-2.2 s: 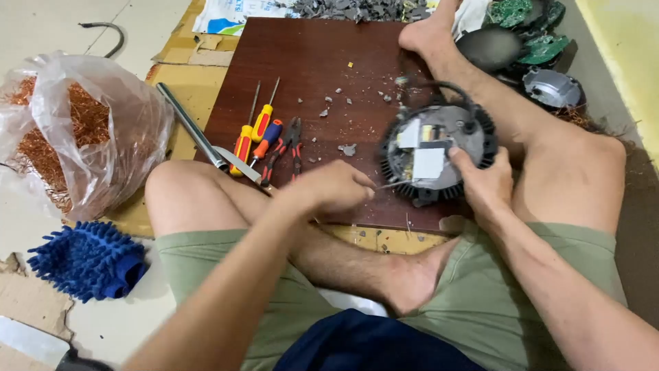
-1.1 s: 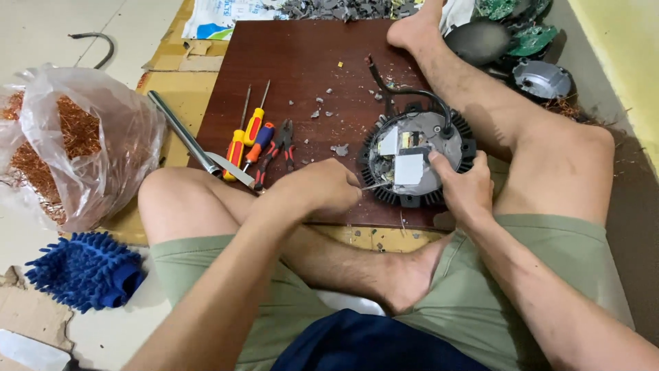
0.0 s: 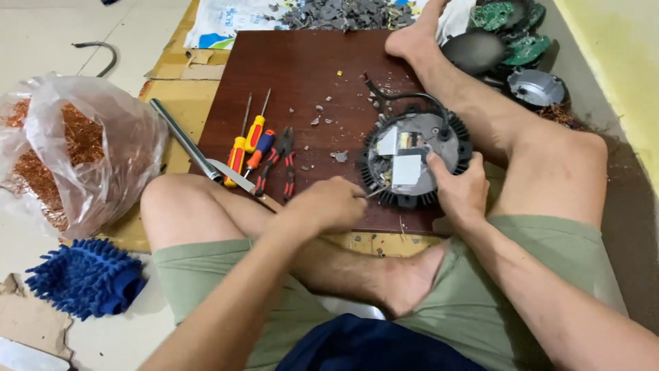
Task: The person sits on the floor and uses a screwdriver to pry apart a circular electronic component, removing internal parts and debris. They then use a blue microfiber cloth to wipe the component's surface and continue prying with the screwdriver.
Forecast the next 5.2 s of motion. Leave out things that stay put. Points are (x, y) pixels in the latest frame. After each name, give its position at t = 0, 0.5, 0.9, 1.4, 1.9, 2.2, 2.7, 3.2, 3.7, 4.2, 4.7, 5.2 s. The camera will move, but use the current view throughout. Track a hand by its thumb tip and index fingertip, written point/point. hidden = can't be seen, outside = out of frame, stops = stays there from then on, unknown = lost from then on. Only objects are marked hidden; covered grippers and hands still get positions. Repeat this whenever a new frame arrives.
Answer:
long screwdriver with blue handle: (369, 196) (377, 201) (383, 204) (370, 194) (346, 219) (347, 219) (336, 207) (341, 206) (342, 207) (351, 201) (360, 194) (369, 188)
black bowl of copper wire scraps: (558, 115) (558, 115) (558, 115) (558, 115) (558, 115) (558, 115) (558, 115) (558, 115) (558, 115) (558, 115) (558, 115) (560, 151)
left hand: (363, 201)/(361, 206) (397, 222)/(391, 229) (417, 261)/(385, 212) (359, 215)/(359, 205) (340, 235)/(344, 226) (341, 229)/(344, 222) (333, 224)/(333, 222) (336, 226)/(335, 223) (337, 224)/(336, 232) (366, 173)/(360, 175) (345, 209)/(354, 211) (358, 210)/(362, 204)
right hand: (430, 153)/(461, 156) (426, 157)/(451, 160) (425, 158)/(455, 161) (424, 159)/(476, 150) (374, 167)/(377, 166) (378, 170)/(385, 170) (414, 127)/(415, 129) (446, 122)/(441, 124) (580, 61)/(552, 70) (421, 153)/(460, 142) (429, 154)/(466, 144) (534, 133)/(516, 143)

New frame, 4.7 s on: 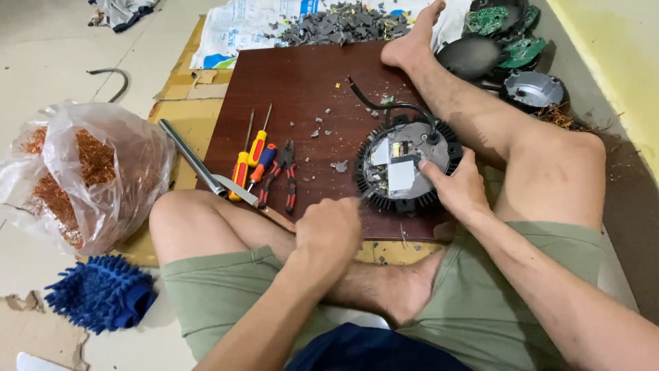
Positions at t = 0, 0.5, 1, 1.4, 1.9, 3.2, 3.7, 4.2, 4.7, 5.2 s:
round black finned electronic component with cable: (410, 164) (405, 161) (405, 161) (405, 161) (406, 162) (401, 170) (399, 170) (399, 170) (399, 168) (397, 173)
long screwdriver with blue handle: (355, 204) (364, 198) (363, 195) (363, 198) (362, 200) (364, 207) (361, 222) stops
black bowl of copper wire scraps: (556, 117) (555, 152) (520, 147) (503, 147) stops
left hand: (340, 219)/(350, 220) (353, 220)/(358, 213) (353, 215)/(358, 215) (351, 216)/(362, 213) (354, 215)/(360, 206) (349, 212)/(358, 212) (349, 233)/(361, 224) (357, 244)/(361, 224) (385, 232)/(385, 238) (349, 226)/(355, 228)
right hand: (421, 161)/(459, 149) (528, 135)/(512, 145) (511, 158)/(512, 161) (504, 169)/(508, 170) (422, 137)/(464, 150) (413, 141)/(443, 138) (413, 141)/(444, 137) (413, 139)/(449, 134) (416, 143)/(447, 138) (410, 142)/(442, 132)

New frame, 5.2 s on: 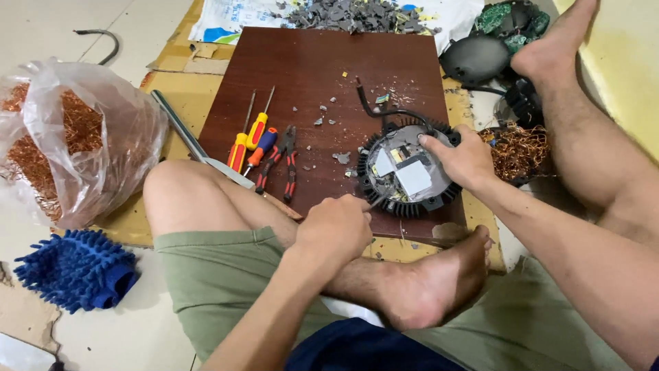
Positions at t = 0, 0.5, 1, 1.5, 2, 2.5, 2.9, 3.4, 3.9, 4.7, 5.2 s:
round black finned electronic component with cable: (408, 167) (410, 167) (410, 165) (422, 154) (417, 164) stops
long screwdriver with blue handle: (371, 207) (368, 203) (378, 193) (387, 183) (377, 201) (400, 199) (391, 199) (381, 199) (371, 199) (389, 204) (388, 206)
left hand: (359, 214)/(363, 218) (363, 215)/(369, 214) (376, 233)/(372, 225) (386, 198)/(386, 199) (364, 213)/(370, 210) (411, 232)/(412, 234) (383, 230)/(386, 230) (410, 210)/(403, 216) (363, 207)/(367, 203) (383, 223)/(381, 216) (387, 214)/(392, 208)
right hand: (424, 137)/(455, 130) (424, 138)/(453, 133) (424, 136)/(454, 131) (442, 131)/(475, 134) (426, 136)/(453, 134) (433, 134)/(464, 134) (443, 139)/(475, 139) (442, 134)/(473, 135) (435, 136)/(463, 134) (437, 137)/(465, 134) (438, 134)/(471, 130)

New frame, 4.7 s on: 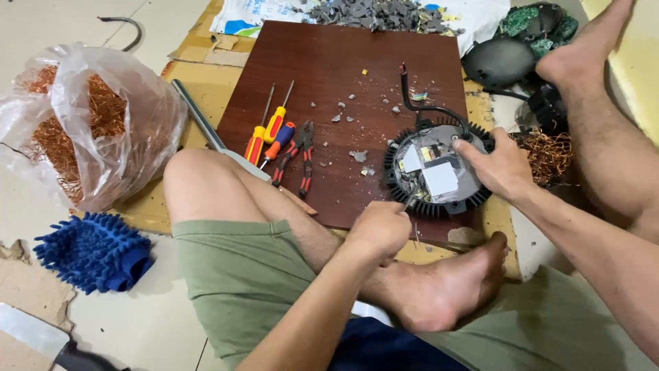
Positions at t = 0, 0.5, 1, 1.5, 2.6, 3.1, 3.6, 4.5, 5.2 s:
round black finned electronic component with cable: (438, 168) (440, 168) (437, 168) (436, 172) (455, 171) (443, 111) (402, 88) (420, 79) (451, 156)
long screwdriver with blue handle: (406, 206) (406, 209) (383, 215) (403, 199) (412, 190) (341, 191) (341, 197) (342, 197) (352, 199)
left hand: (399, 225)/(397, 218) (405, 216)/(409, 210) (375, 223)/(384, 212) (401, 214)/(401, 215) (397, 213)/(399, 204) (337, 201)/(337, 192) (337, 206)/(339, 197) (340, 209)/(340, 207) (351, 213)/(351, 207)
right hand: (458, 141)/(487, 138) (460, 137)/(493, 135) (452, 140)/(481, 136) (451, 140)/(479, 132) (487, 159)/(515, 168) (451, 110)/(494, 106) (399, 107)/(424, 74) (419, 91)/(445, 78) (476, 154)/(483, 168)

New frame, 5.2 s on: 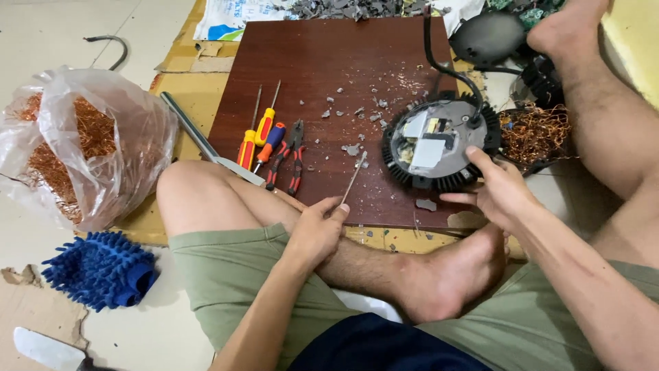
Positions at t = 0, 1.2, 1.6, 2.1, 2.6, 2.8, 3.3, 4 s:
round black finned electronic component with cable: (441, 142) (448, 153) (438, 160) (436, 161) (453, 164) (453, 167) (438, 161) (436, 161)
long screwdriver with blue handle: (346, 195) (392, 184) (410, 197) (376, 196) (392, 216) (393, 219) (394, 209) (392, 215)
left hand: (346, 209)/(346, 203) (377, 187)/(384, 189) (397, 206)/(401, 205) (363, 203)/(375, 197) (378, 224)/(388, 217) (382, 229)/(389, 220) (376, 214)/(390, 214) (387, 224)/(394, 212)
right hand: (464, 138)/(475, 151) (461, 160)/(469, 169) (461, 118)/(479, 118) (459, 123)/(484, 117) (483, 137)/(505, 130) (486, 142)/(507, 135) (455, 130)/(482, 123) (453, 127)/(479, 124)

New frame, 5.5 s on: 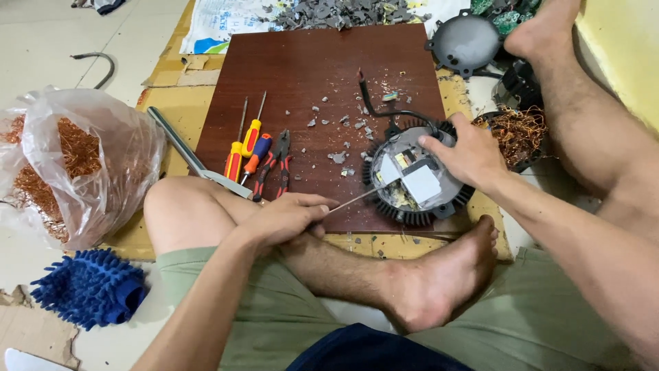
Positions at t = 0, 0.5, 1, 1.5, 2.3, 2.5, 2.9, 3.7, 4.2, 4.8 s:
round black finned electronic component with cable: (418, 173) (416, 172) (417, 180) (407, 178) (414, 179) (413, 179) (417, 177) (428, 164) (433, 173) (428, 182)
long screwdriver with blue handle: (337, 208) (343, 199) (357, 191) (342, 202) (357, 213) (339, 214) (329, 209) (357, 205) (379, 201) hidden
left hand: (324, 210)/(333, 205) (331, 200)/(338, 198) (343, 190)/(330, 192) (328, 204)/(327, 218) (352, 228)/(350, 232) (327, 223)/(337, 215) (320, 212)/(325, 210) (362, 177)/(359, 182) (380, 210)/(380, 211) (382, 195)/(385, 202)
right hand: (421, 139)/(446, 126) (414, 141)/(440, 128) (423, 146)/(448, 133) (399, 148)/(424, 131) (411, 148)/(436, 130) (406, 147)/(431, 131) (409, 139)/(436, 124) (436, 131)/(462, 120) (446, 141)/(472, 135) (429, 151)/(458, 136)

